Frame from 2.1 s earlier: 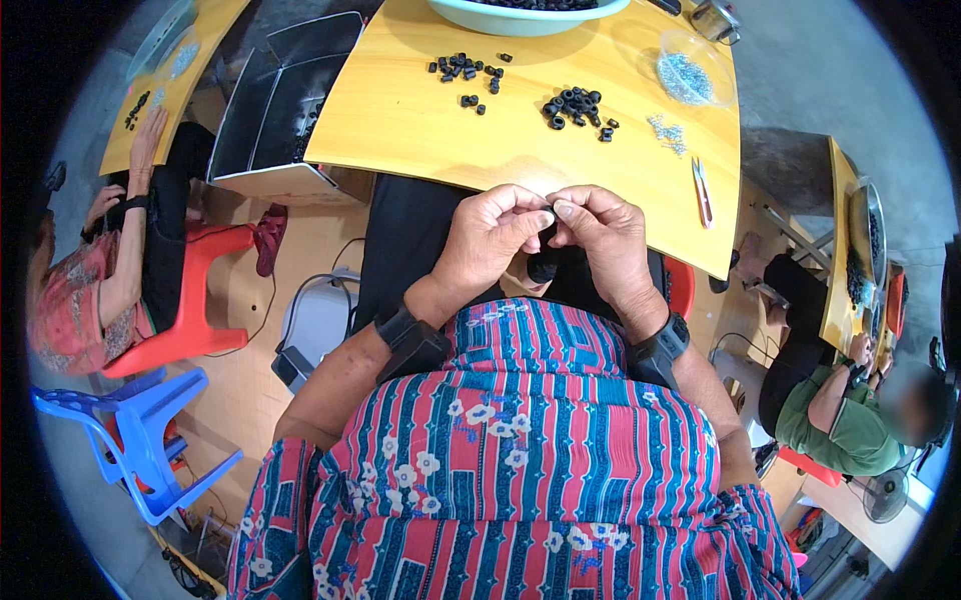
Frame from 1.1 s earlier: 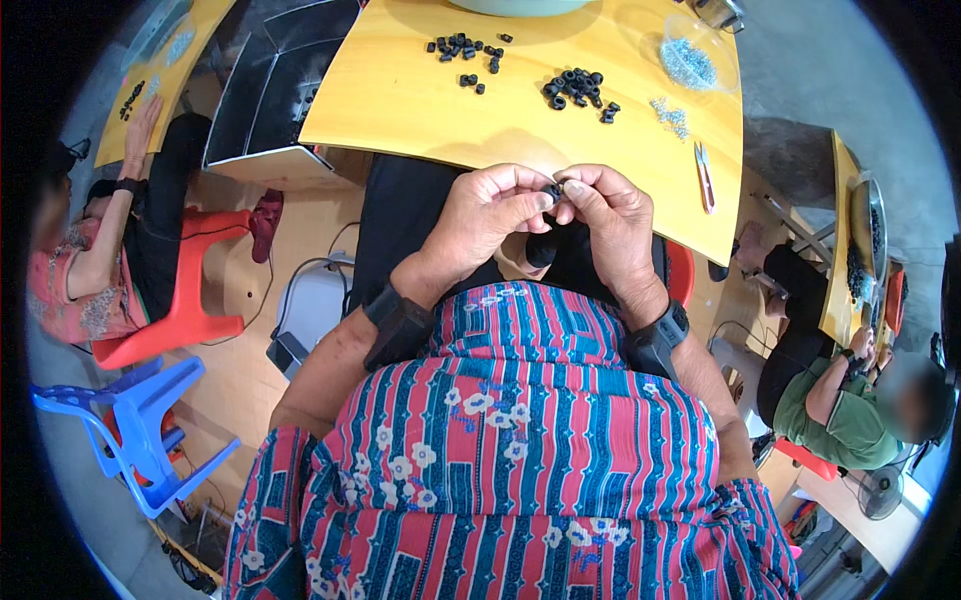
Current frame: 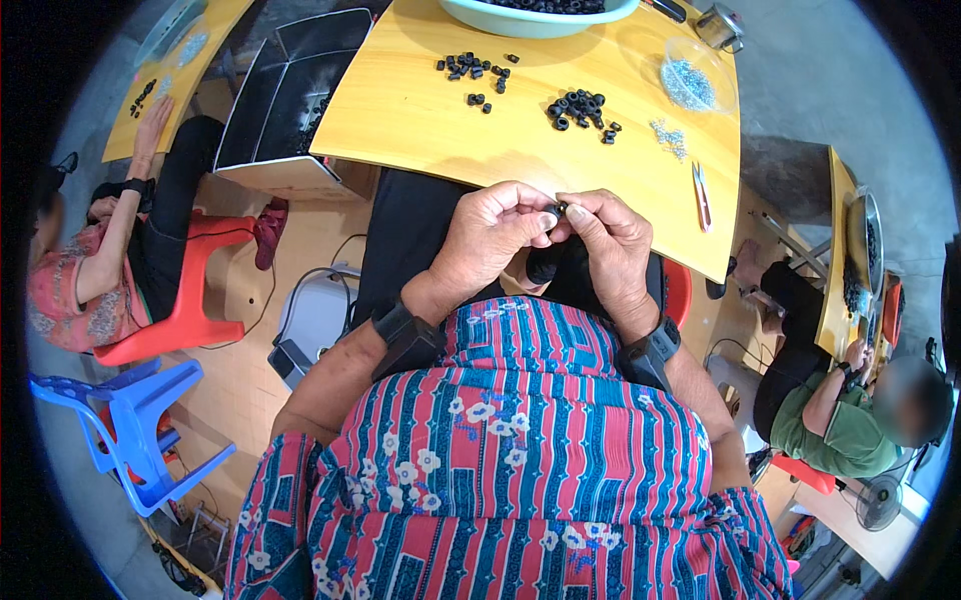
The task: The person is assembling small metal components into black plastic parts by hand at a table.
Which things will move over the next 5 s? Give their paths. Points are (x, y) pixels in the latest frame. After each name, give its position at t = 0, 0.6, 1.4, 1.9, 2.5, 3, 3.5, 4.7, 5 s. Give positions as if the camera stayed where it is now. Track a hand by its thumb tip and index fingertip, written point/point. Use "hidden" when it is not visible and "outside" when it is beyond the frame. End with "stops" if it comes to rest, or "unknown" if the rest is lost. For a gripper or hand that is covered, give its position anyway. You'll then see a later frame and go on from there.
right hand: (570, 210)/(563, 205) (572, 206)/(560, 210) (574, 208)/(555, 224) (559, 226)/(552, 212) (558, 224)/(554, 206) (561, 223)/(554, 206) (554, 217)/(550, 202) (573, 196)/(554, 216) (576, 199)/(553, 221)

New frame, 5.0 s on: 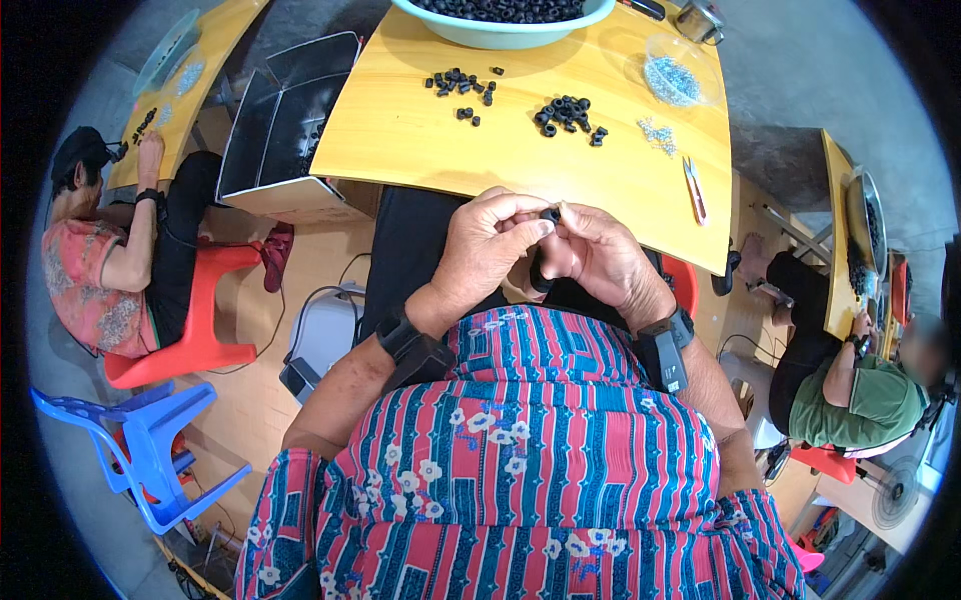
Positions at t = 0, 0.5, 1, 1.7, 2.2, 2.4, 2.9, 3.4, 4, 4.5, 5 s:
right hand: (568, 201)/(547, 225) (568, 205)/(557, 209) (559, 214)/(554, 214) (562, 208)/(552, 206) (562, 210)/(556, 204) (563, 211)/(559, 204) (561, 216)/(559, 209) (565, 211)/(557, 218) (568, 212)/(548, 230) (561, 211)/(542, 230) (557, 218)/(547, 226)

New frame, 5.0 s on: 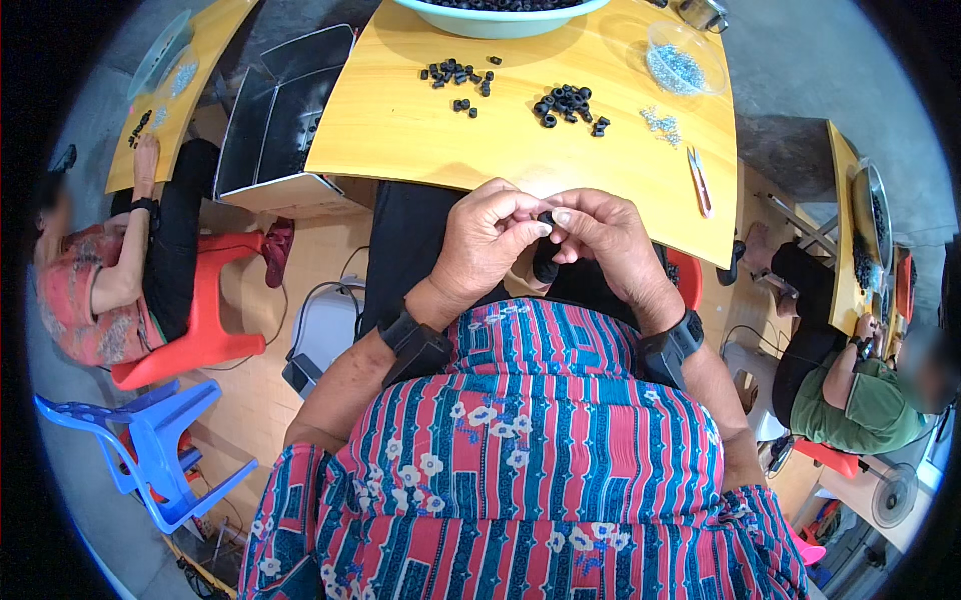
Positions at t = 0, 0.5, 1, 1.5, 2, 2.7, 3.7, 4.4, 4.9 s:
left hand: (539, 228)/(542, 214) (544, 230)/(548, 218) (543, 231)/(545, 219) (542, 228)/(546, 212) (541, 220)/(548, 205) (564, 237)/(566, 193) (561, 239)/(561, 205) (562, 244)/(570, 203) (540, 222)/(554, 194)
right hand: (559, 211)/(549, 220) (564, 216)/(557, 213) (564, 213)/(557, 217) (560, 212)/(547, 229) (554, 213)/(545, 221) (554, 229)/(554, 202) (552, 241)/(551, 206) stops

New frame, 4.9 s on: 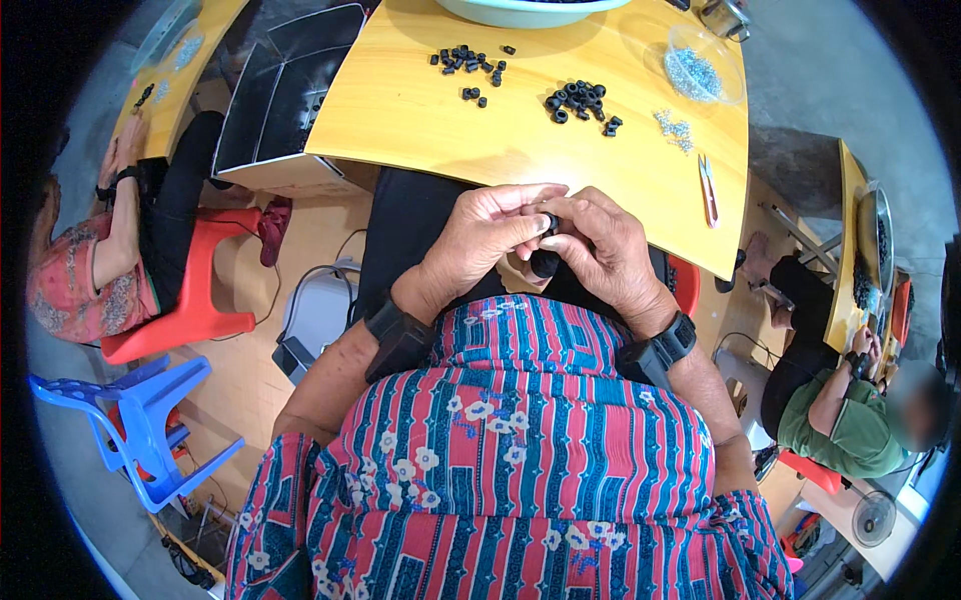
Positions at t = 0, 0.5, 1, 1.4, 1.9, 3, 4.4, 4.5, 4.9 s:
left hand: (542, 219)/(558, 192) (558, 248)/(572, 195) (569, 243)/(570, 201) (566, 242)/(571, 202) (563, 249)/(570, 210) (543, 222)/(553, 208) (542, 219)/(554, 203) (542, 219)/(555, 203) (547, 217)/(556, 187)
right hand: (550, 243)/(550, 208) (553, 234)/(555, 203) (553, 238)/(552, 204) (551, 241)/(552, 201) (553, 245)/(550, 209) (574, 204)/(554, 224) (576, 207)/(548, 224) (576, 208)/(549, 226) (565, 211)/(541, 216)

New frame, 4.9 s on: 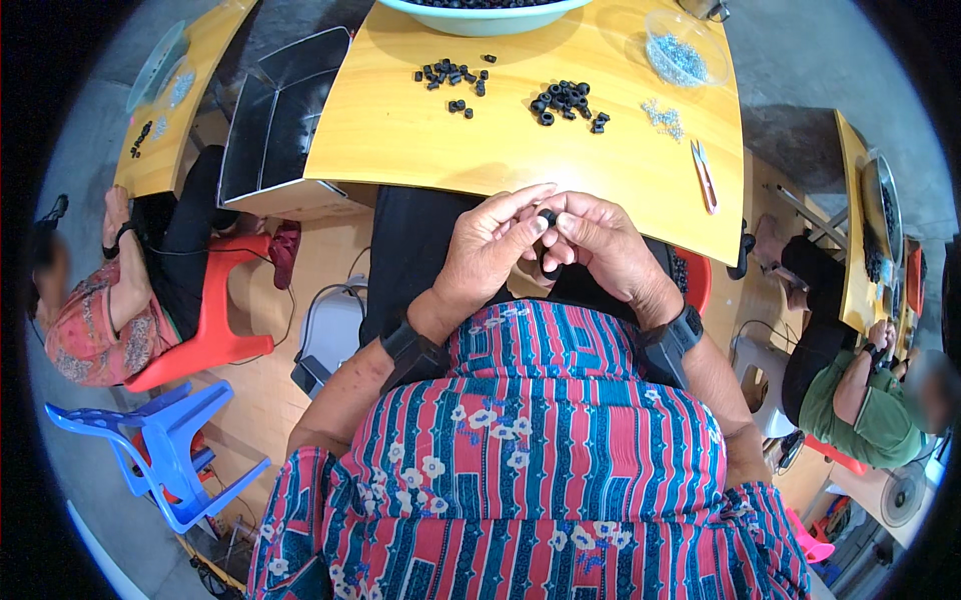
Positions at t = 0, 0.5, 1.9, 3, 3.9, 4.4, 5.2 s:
small black plastic cap: (547, 217) (545, 217) (543, 212) (554, 218) (547, 200) (533, 209) (538, 175)
left hand: (542, 220)/(550, 189) (552, 234)/(558, 198) (546, 220)/(558, 200) (544, 227)/(553, 206) (540, 207)/(544, 194) (529, 214)/(534, 204) (532, 185)/(539, 173)
right hand: (559, 212)/(537, 220) (551, 227)/(541, 212) (552, 224)/(545, 204) (571, 202)/(550, 224) (568, 190)/(555, 190) (567, 200)/(558, 195) (608, 166)/(608, 162)

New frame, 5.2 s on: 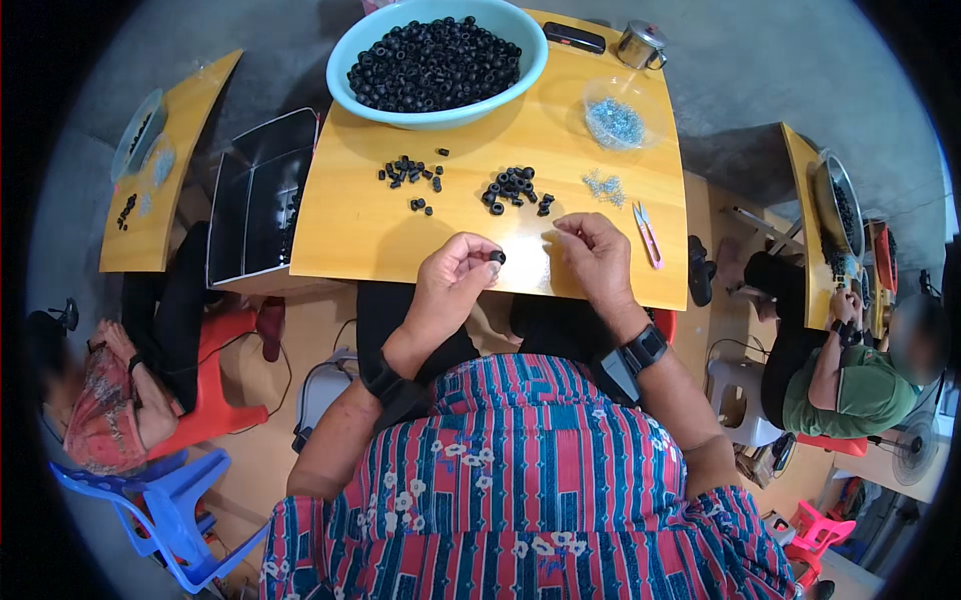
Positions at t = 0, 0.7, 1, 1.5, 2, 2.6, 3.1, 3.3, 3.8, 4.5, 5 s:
tiny metal wire spring: hidden hidden hidden (607, 199) (570, 216) (521, 241) (509, 248) (509, 246) (511, 241) (506, 244) hidden
right hand: (560, 236)/(560, 231) (562, 224)/(562, 221) (578, 232)/(580, 228) (617, 209)/(615, 200) (596, 230)/(594, 227) (536, 243)/(536, 239) (520, 248)/(518, 242) (517, 247)/(509, 242) (522, 245)/(515, 236) (513, 243)/(509, 243) (516, 255)/(510, 248)

